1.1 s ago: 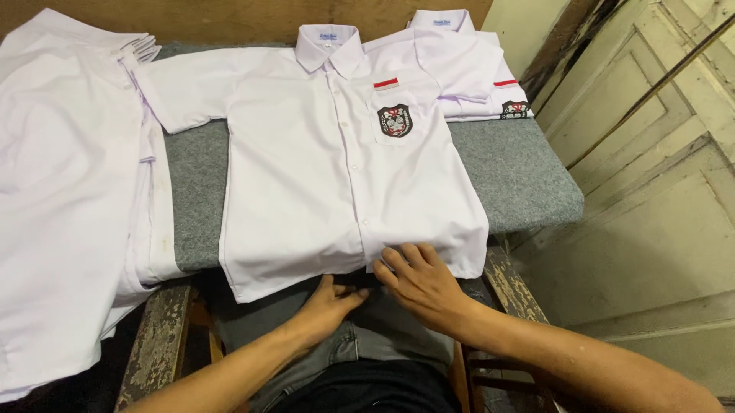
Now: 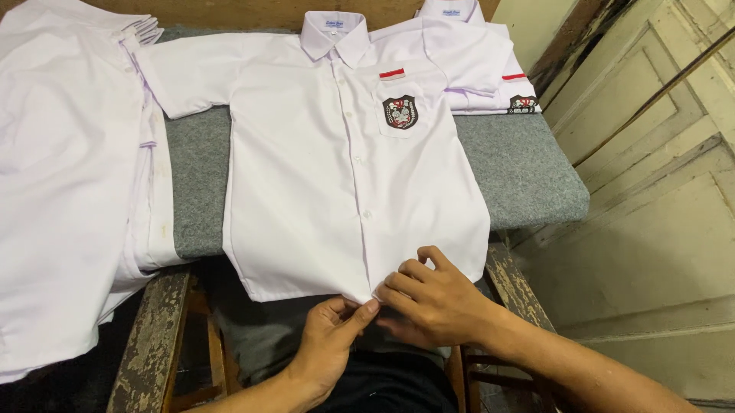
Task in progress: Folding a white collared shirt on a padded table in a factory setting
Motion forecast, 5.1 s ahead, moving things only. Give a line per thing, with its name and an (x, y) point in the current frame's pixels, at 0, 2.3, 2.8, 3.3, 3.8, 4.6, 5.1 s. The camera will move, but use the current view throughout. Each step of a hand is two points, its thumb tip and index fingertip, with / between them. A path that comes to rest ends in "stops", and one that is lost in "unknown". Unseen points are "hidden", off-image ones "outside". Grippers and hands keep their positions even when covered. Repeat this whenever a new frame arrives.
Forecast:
white short-sleeved collared shirt: (353, 163) (348, 163) (355, 183) (347, 161) (351, 167) (349, 159) (347, 157)
right hand: (373, 316)/(381, 295) (327, 57)/(327, 46) (389, 27)/(385, 22) (341, 19)/(365, 24) (363, 32)/(363, 33) (368, 18)/(368, 18) (370, 12)/(372, 12)

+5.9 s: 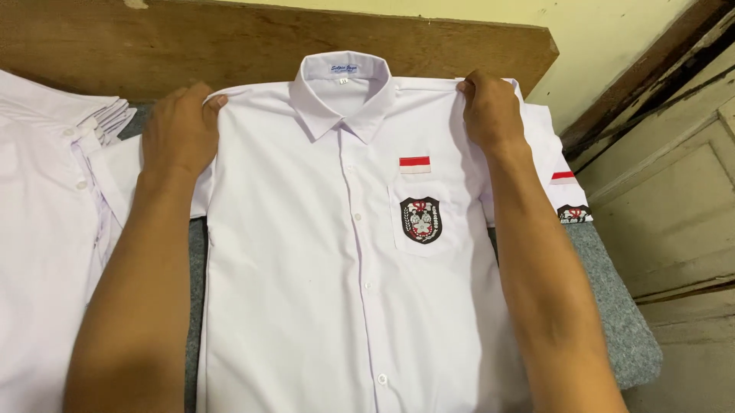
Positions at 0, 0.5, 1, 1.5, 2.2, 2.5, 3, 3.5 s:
white short-sleeved collared shirt: (358, 266) (359, 266) (360, 301) (356, 302) (359, 300) (355, 300) (353, 300) (379, 296)
left hand: (217, 97)/(205, 114) (173, 151)/(155, 146) outside/(208, 393) (331, 408)/(356, 409) (277, 246)/(262, 217) (227, 253)/(203, 271) outside (334, 394)/(385, 362)
right hand: (467, 81)/(467, 90) (513, 143)/(531, 132) (543, 349)/(531, 332) (471, 385)/(441, 364) (446, 241)/(434, 210) (475, 227)/(465, 222) (567, 259)/(566, 230) (652, 301)/(647, 276)

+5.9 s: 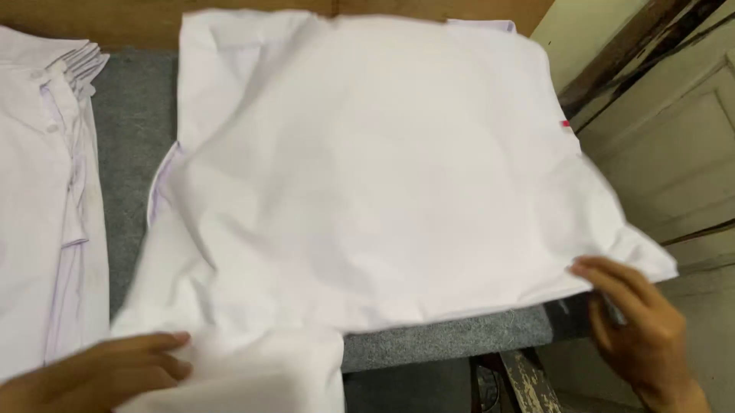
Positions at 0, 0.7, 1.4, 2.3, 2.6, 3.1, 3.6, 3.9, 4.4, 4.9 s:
white short-sleeved collared shirt: (373, 184) (370, 221) (364, 217) (348, 218) (354, 214) (346, 218) (358, 220) (349, 231) (368, 225) (358, 243)
right hand: (598, 287)/(578, 266) (543, 92)/(541, 84) (540, 58)/(549, 70) (536, 73)/(549, 72) (544, 85)/(558, 83) (551, 129)/(560, 129) (577, 182)/(575, 220) (563, 234)/(584, 219) (578, 311)/(624, 273) (610, 258)/(611, 245)

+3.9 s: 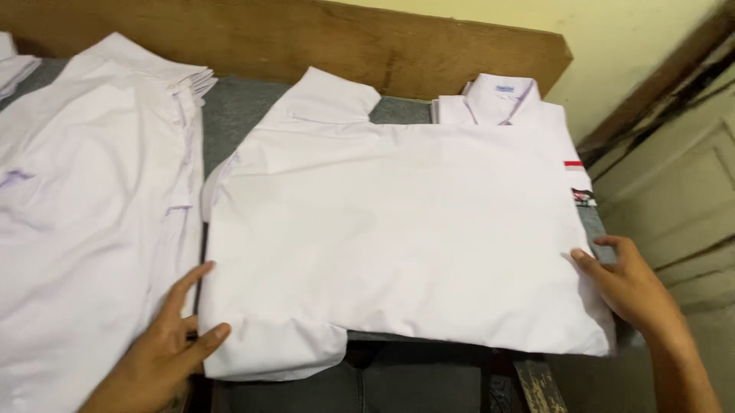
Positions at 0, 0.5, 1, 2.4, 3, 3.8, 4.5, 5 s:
white short-sleeved collared shirt: (390, 229) (405, 228) (399, 235) (386, 237) (388, 224) stops
left hand: (223, 325)/(217, 272) (240, 350)/(247, 348) (185, 287)/(197, 260) (290, 104)/(270, 82) (335, 172)/(310, 152) (330, 171)/(312, 148) (286, 280)/(272, 234) (368, 270)/(356, 234)
right hand: (576, 254)/(597, 245) (591, 330)/(635, 300) (617, 275)/(620, 268) (535, 123)/(550, 108) (500, 198)/(520, 180) (470, 210)/(486, 187) (511, 291)/(530, 255) (450, 279)/(462, 247)

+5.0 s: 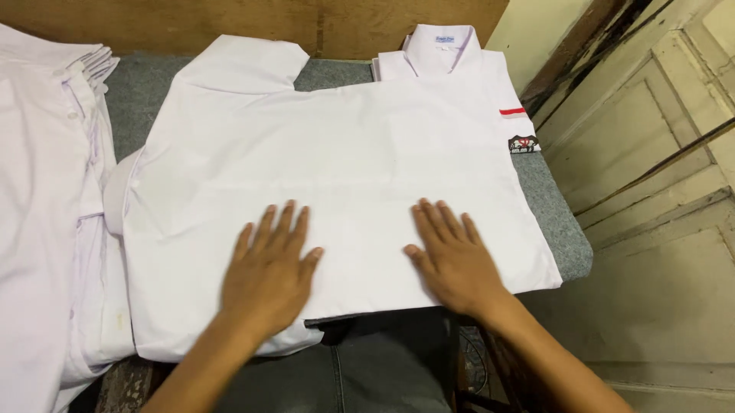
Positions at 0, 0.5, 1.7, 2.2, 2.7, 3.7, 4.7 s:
left hand: (319, 250)/(302, 214) (346, 243)/(338, 205) (246, 151)/(214, 132) (248, 109)/(220, 95) (225, 99)/(186, 91) (278, 108)/(254, 88) (283, 114)/(268, 90)
right hand: (404, 245)/(414, 210) (354, 246)/(363, 210) (442, 173)/(463, 153) (409, 110)/(420, 92) (429, 104)/(437, 89) (431, 108)/(438, 92) (436, 108)/(439, 93)

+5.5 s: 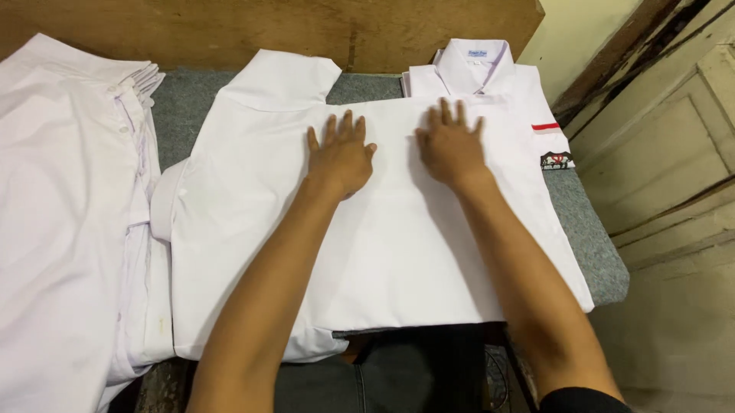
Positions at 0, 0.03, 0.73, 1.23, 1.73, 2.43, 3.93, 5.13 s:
white short-sleeved collared shirt: (370, 212) (372, 212) (359, 209) (357, 211) (352, 213) (348, 223) (345, 204) (350, 217)
left hand: (372, 144)/(359, 120) (371, 143)/(359, 120) (249, 102)/(216, 95) (261, 70)/(234, 59) (242, 68)/(234, 56) (241, 50)/(225, 48) outside/(248, 5) (242, 61)/(246, 61)
right hand: (419, 131)/(431, 110) (409, 133)/(420, 113) (462, 120)/(481, 107) (464, 125)/(479, 110) (340, 85)/(346, 87) (314, 92)/(317, 89) (313, 34)/(318, 49) (322, 78)/(314, 79)

